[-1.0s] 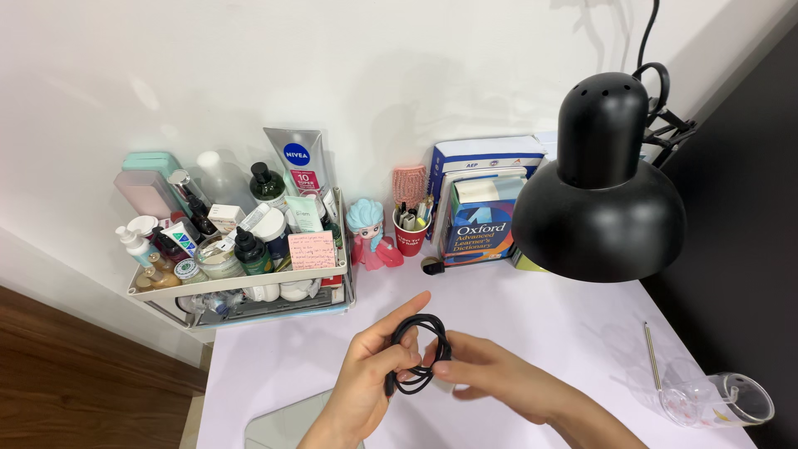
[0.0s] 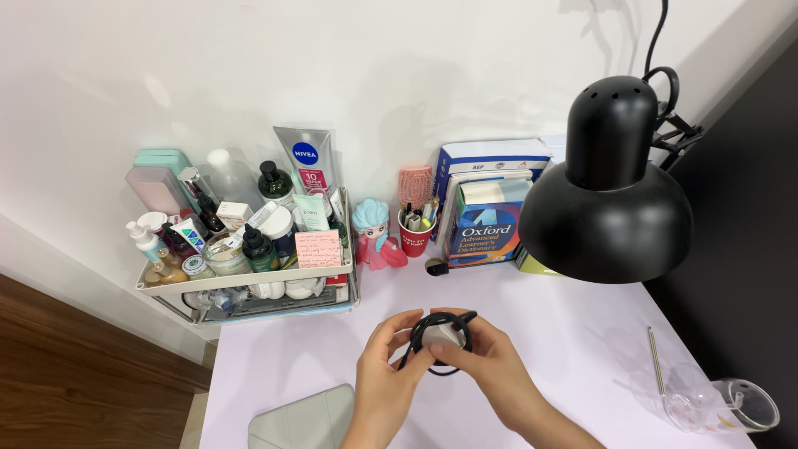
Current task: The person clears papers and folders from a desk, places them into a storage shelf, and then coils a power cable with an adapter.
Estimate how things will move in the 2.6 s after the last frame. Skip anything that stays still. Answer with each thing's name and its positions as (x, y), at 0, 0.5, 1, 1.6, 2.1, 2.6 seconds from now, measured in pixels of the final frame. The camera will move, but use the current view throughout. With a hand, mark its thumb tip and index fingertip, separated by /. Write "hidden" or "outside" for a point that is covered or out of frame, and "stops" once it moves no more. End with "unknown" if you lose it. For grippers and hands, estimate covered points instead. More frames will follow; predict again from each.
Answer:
coiled black cable with white adapter: (441, 342) (452, 342) (404, 357) (372, 414) (386, 404) (383, 398)
left hand: (433, 348)/(420, 311) (399, 336)/(413, 329) (376, 348)/(391, 358) (345, 410)/(360, 408) (319, 403)/(343, 389) (327, 409)/(373, 399)
right hand: (438, 346)/(434, 319) (450, 343)/(446, 325) (434, 367)/(435, 377) (385, 412)/(387, 421) (401, 391)/(402, 411) (401, 386)/(398, 397)

